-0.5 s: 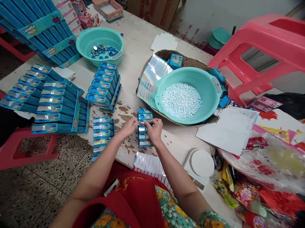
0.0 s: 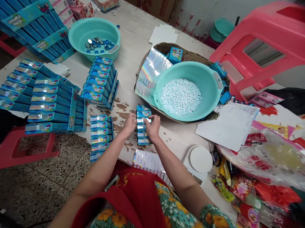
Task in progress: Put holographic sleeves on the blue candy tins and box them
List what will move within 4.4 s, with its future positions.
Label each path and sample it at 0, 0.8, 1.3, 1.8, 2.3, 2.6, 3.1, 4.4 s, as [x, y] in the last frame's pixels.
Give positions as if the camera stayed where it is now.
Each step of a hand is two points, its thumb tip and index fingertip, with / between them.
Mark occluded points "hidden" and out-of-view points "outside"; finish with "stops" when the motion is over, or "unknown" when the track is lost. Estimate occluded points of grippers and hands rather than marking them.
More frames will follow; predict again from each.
holographic sticker sheet: [151, 165] [155, 167] [162, 178] [167, 192] [170, 184] [173, 179] [167, 178] outside
left hand: [136, 120]/[137, 117] [141, 155]/[137, 153] [141, 164]/[137, 150] [162, 167]/[165, 159] [178, 166]/[175, 166] [178, 164]/[174, 164] [168, 160]/[161, 161] [139, 181]/[142, 169]
right hand: [147, 119]/[150, 118] [170, 168]/[177, 162] [182, 180]/[186, 167] [186, 174]/[186, 163] [189, 173]/[189, 166] [189, 170]/[189, 171] [174, 160]/[173, 158] [207, 198]/[205, 191]

